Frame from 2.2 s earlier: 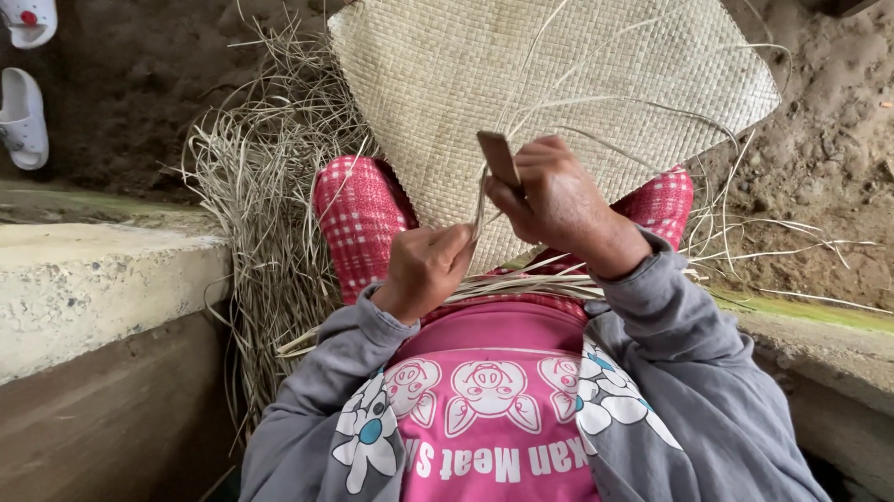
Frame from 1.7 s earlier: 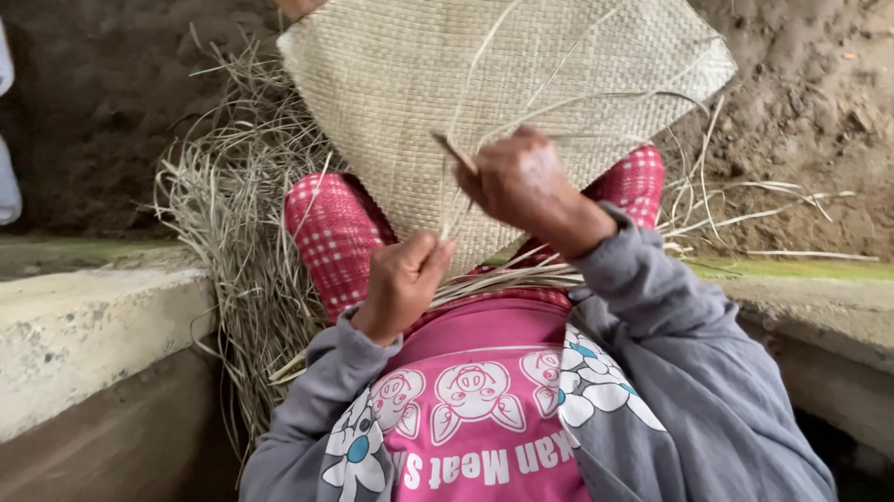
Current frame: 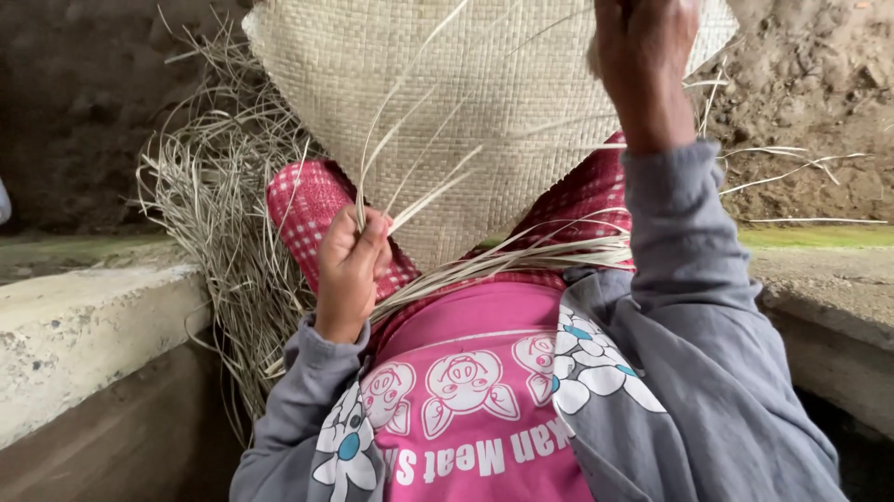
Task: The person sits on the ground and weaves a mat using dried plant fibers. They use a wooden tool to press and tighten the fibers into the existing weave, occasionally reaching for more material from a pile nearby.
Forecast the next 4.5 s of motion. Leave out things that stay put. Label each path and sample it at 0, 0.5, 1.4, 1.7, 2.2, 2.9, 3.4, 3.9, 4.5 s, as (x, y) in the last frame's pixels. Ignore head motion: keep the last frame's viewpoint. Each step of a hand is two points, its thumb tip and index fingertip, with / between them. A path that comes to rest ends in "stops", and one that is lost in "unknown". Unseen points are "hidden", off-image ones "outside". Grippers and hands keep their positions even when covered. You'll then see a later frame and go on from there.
flat wooden scraper tool: (598, 49) (613, 125) (498, 177) (463, 187) (532, 102) (414, 212) (413, 201) (570, 27) (480, 101)
small bunch of dried fiber strips: (394, 202) (388, 193) (438, 212) (438, 218) (436, 211) (429, 180) (414, 181) (399, 239) (440, 160)
left hand: (377, 221)/(383, 232) (382, 212)/(395, 212) (410, 219)/(423, 230) (423, 219)/(431, 230) (405, 243)/(404, 264) (423, 235)/(419, 249) (412, 236)/(411, 261) (359, 305)/(366, 323) (423, 193)/(416, 155)
right hand: (612, 1)/(581, 26) (585, 106)/(566, 113) (470, 177)/(463, 191) (440, 195)/(447, 183) (528, 98)/(538, 103) (404, 218)/(431, 222) (410, 196)/(438, 207) (556, 20)/(572, 70) (461, 101)/(505, 139)

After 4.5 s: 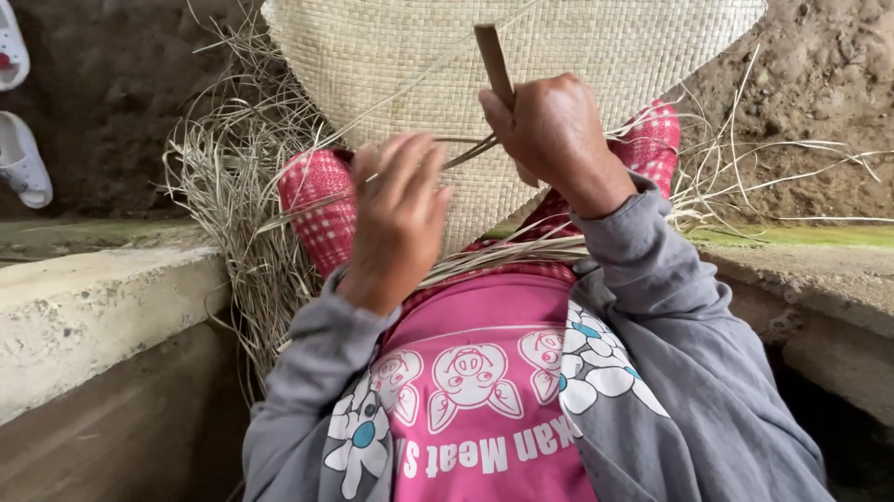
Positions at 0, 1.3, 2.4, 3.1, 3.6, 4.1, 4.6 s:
flat wooden scraper tool: (503, 95) (503, 146) hidden (483, 140) (469, 74) outside (479, 139)
small bunch of dried fiber strips: (461, 153) (466, 144) (473, 151) (474, 166) (457, 151) (445, 156) (445, 166)
left hand: (443, 186)/(437, 148) (463, 152)/(473, 172) (466, 181)/(470, 197) (468, 181)/(475, 195) (445, 190)/(454, 206) (427, 193)/(435, 205) (432, 194)/(440, 206)
right hand: (485, 94)/(528, 134) (461, 159)/(453, 147) outside (469, 150)/(482, 151) (474, 77)/(501, 96) outside/(593, 21) (457, 125)/(487, 135)

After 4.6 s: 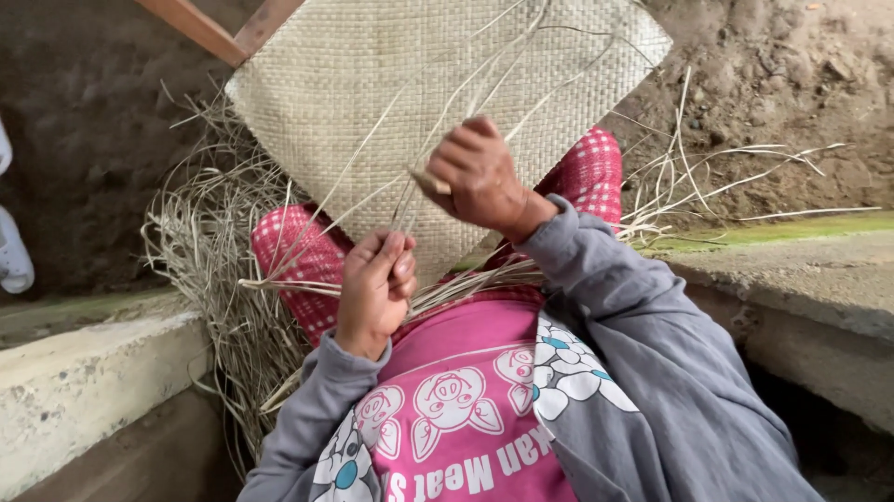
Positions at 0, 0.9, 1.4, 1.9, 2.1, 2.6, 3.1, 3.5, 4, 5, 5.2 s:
flat wooden scraper tool: (432, 183) (765, 43) (671, 51) (406, 209) (420, 137) (440, 148) (465, 161) (435, 156) (435, 146) (434, 124) (377, 220)
small bunch of dried fiber strips: (405, 209) (334, 231) (424, 210) (414, 223) (420, 216) (398, 247) (408, 220) (413, 222) (400, 241) (410, 220) (379, 243)
left hand: (396, 236)/(405, 246) (309, 296)/(323, 293) (410, 238)/(410, 237) (413, 234)/(416, 244) (405, 240)/(406, 264) (366, 280)/(371, 297) (383, 243)/(382, 241) (380, 247)/(392, 246) (369, 272)/(370, 288) (394, 242)/(393, 257) (398, 239)/(399, 247)
right hand: (409, 173)/(439, 178) outside/(765, 20) (640, 46)/(631, 74) (400, 217)/(427, 219) (423, 144)/(449, 161) outside (437, 175)/(436, 178) (420, 127)/(449, 160) outside/(640, 16) (410, 136)/(450, 152) (368, 219)/(400, 219)

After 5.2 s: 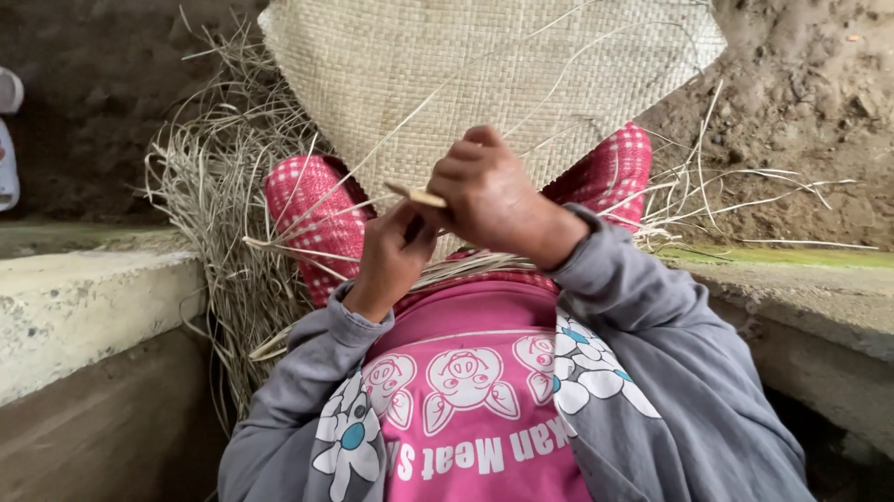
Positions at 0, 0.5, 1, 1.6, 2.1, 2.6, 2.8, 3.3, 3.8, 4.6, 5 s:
flat wooden scraper tool: (420, 197) (434, 154) (496, 84) (485, 142) (460, 124) (592, 64) (489, 130) (428, 160) (468, 111) (537, 28) (434, 180)
small bunch of dried fiber strips: (416, 220) (441, 210) (452, 212) (449, 214) (444, 214) (442, 217) (453, 213) (451, 211) (439, 211) (442, 222) (421, 229)
left hand: (434, 218)/(433, 227) (432, 222)/(431, 250) (433, 252)/(432, 272) (429, 238)/(427, 255) (429, 245)/(429, 266) (422, 248)/(416, 247) (436, 235)/(429, 234) (431, 240)/(431, 232) (399, 252)/(402, 244) (393, 264)/(396, 270) (419, 237)/(407, 237)
right hand: (412, 194)/(443, 199) (432, 148)/(454, 166) (486, 73)/(510, 113) (478, 141)/(477, 167) (452, 120)/(465, 142) outside/(579, 22) (462, 128)/(469, 161) (447, 172)/(468, 188) unknown

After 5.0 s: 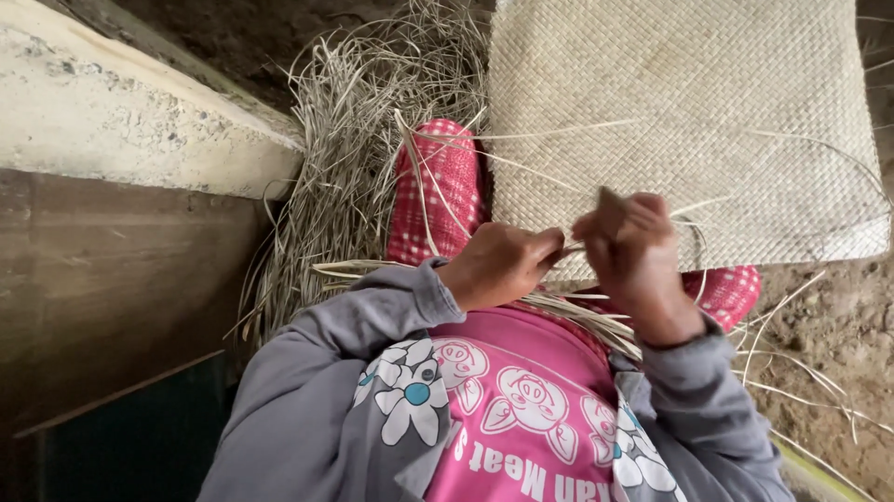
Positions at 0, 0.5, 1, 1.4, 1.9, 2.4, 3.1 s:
flat wooden scraper tool: (612, 218) (693, 162) (700, 160) (610, 189) (632, 185) (858, 183) (657, 198)
small bunch of dried fiber strips: (570, 251) (569, 248) (561, 236) (585, 233) (596, 246) (530, 246) (556, 207)
left hand: (564, 257)/(551, 250) (537, 256)/(530, 265) (539, 220)/(565, 175) (597, 240)/(587, 244) (574, 256)/(561, 269) (505, 277)/(491, 288) (557, 243)/(559, 243)
right hand: (602, 228)/(589, 231) (682, 157)/(690, 201) (703, 164)/(692, 208) (606, 199)/(614, 218) (636, 188)/(631, 214) (864, 191)/(839, 195) (638, 184)/(618, 213)

